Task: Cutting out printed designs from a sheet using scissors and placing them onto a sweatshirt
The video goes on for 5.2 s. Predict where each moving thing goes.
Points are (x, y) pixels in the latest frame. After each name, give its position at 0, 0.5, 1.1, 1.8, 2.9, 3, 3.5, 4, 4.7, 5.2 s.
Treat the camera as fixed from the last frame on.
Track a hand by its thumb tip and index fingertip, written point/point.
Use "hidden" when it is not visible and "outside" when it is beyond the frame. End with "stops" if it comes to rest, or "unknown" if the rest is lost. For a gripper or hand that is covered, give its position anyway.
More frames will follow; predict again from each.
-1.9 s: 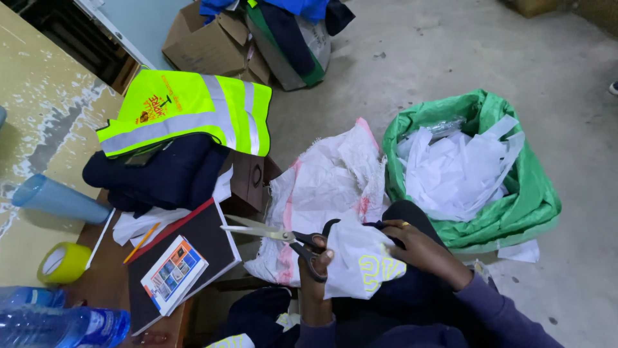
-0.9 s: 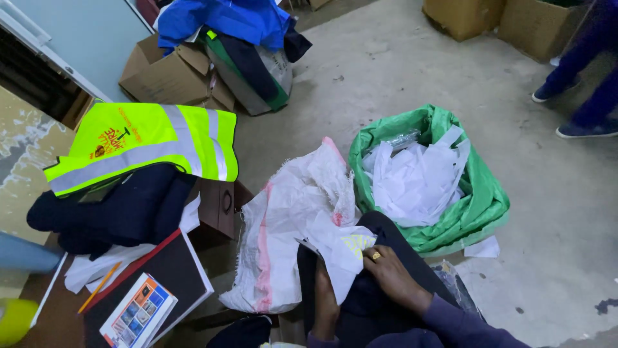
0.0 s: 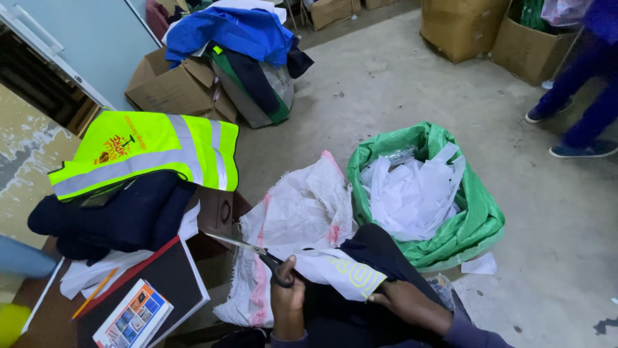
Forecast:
black-handled scissors: (263, 253) (328, 280) (299, 265) (289, 271) (260, 263) (279, 262) (294, 274) (298, 279) (305, 272) (312, 269)
navy sweatshirt with yellow-lettered white backing sheet: (350, 274) (339, 261) (340, 274) (337, 258) (338, 269) (345, 270) (357, 270) (360, 283) (355, 278) (360, 288)
left hand: (292, 258)/(292, 255) (349, 277)/(343, 266) (334, 287)/(328, 270) (326, 283)/(309, 261) (293, 276)/(296, 268) (310, 278)/(302, 258) (328, 302)/(321, 281) (326, 302)/(319, 284) (334, 284)/(322, 273) (328, 286)/(318, 290)
right hand: (370, 299)/(376, 291) (358, 288)/(360, 300) (381, 294)/(387, 309) (411, 236)/(407, 234) (408, 286)/(408, 289) (405, 282)/(416, 288) (393, 264)/(384, 258) (398, 277)/(408, 281) (381, 260)/(386, 261) (379, 262)/(384, 263)

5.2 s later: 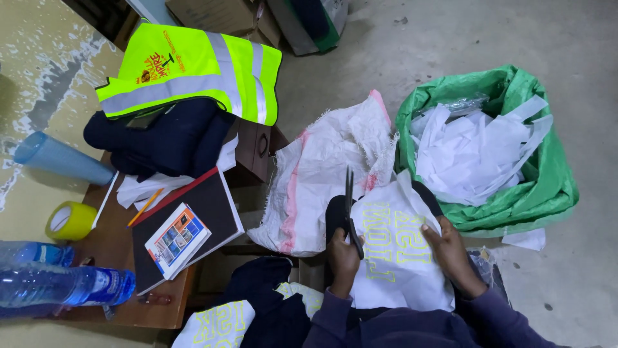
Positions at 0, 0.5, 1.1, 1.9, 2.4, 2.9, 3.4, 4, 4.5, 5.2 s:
black-handled scissors: (349, 218) (316, 216) (366, 209) (394, 208) (413, 214) (396, 202) (386, 176) (358, 172) (319, 169) (329, 206)
navy sweatshirt with yellow-lettered white backing sheet: (396, 246) (406, 236) (403, 251) (415, 258) (395, 243) (402, 265) (413, 251) (408, 237) (395, 236) (407, 227)
white offcut strips: hidden hidden hidden hidden (433, 262) (519, 236) (453, 189) (500, 151) stops
left hand: (362, 238)/(351, 240) (318, 236)/(312, 236) (382, 225)/(374, 221) (407, 233)/(398, 232) (409, 237)/(406, 235) (418, 226)/(410, 230) (398, 207)/(398, 191) (374, 183)/(367, 184) (349, 182)/(339, 178) (351, 216)/(344, 218)
right hand: (424, 225)/(429, 227) (452, 219)/(449, 219) (409, 231)/(411, 235) (419, 231)/(418, 233) (444, 226)/(439, 226) (509, 227)/(514, 229) (447, 200)/(442, 199) (448, 187)/(442, 193) (452, 262)/(454, 273) (449, 234)/(444, 235)

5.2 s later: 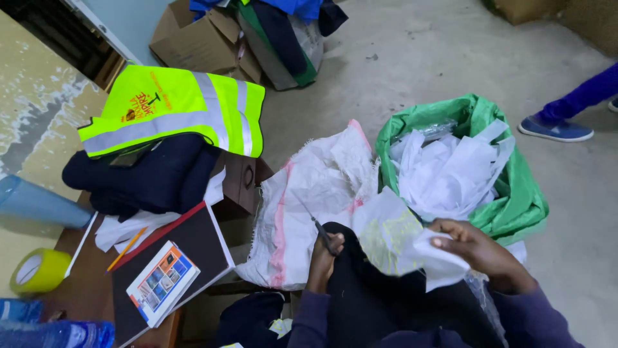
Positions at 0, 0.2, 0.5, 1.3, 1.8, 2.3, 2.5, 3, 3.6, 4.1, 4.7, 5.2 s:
black-handled scissors: (319, 227) (353, 206) (282, 217) (318, 269) (329, 248) (373, 303) (375, 309) (373, 288) (375, 284) (363, 281) (373, 281) (377, 271)
navy sweatshirt with yellow-lettered white backing sheet: (394, 240) (406, 258) (401, 234) (381, 256) (398, 243) (409, 229) (413, 218) (414, 227) (410, 226) (411, 227) (413, 231) (417, 225)
left hand: (341, 235)/(335, 238) (369, 229)/(370, 226) (329, 237)/(316, 210) (351, 282)/(344, 269) (363, 272)/(356, 255) (374, 339)/(373, 345) (368, 347)/(368, 344) (375, 322)/(364, 315) (384, 317)/(379, 316) (359, 313)/(354, 307) (375, 313)/(365, 314) (378, 303)/(369, 302)
right hand: (432, 240)/(428, 242) (459, 266)/(448, 269) (492, 210)/(476, 207) (387, 236)/(387, 217) (377, 297)/(367, 277) (411, 240)/(405, 233) (418, 231)/(416, 220) (400, 257)/(396, 251) (390, 278)/(388, 273) (403, 284)/(396, 260) (407, 267)/(410, 273) (404, 264)/(403, 270)

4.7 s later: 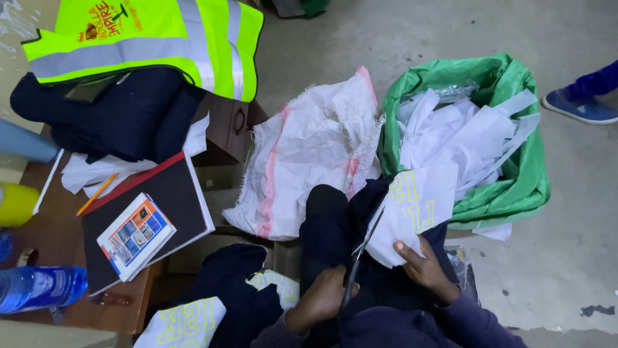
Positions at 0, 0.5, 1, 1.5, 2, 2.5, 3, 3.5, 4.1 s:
black-handled scissors: (359, 253) (365, 243) (371, 231) (350, 215) (346, 229) (353, 213) (329, 228) (326, 231) (338, 199)
navy sweatshirt with yellow-lettered white backing sheet: (410, 208) (417, 206) (421, 205) (387, 195) (395, 194) (433, 194) (395, 212) (385, 207) (388, 202)
small white offcut piece: hidden hidden hidden (407, 226) (436, 154) hidden hidden hidden hidden
left hand: (357, 285)/(346, 283) (360, 275)/(351, 273) (368, 256)/(366, 253) (356, 236)/(358, 237) (360, 254)/(361, 260) (376, 233)/(370, 220) (363, 255)/(355, 258) (358, 263)/(346, 252) (366, 222)/(355, 212)
right hand: (396, 244)/(398, 249) (396, 245)/(393, 249) (400, 243)/(392, 239) (416, 219)/(413, 212) (435, 150)/(423, 161) (512, 196)/(520, 191) (390, 258)/(402, 253) (402, 232)/(395, 228) (409, 216)/(402, 217)

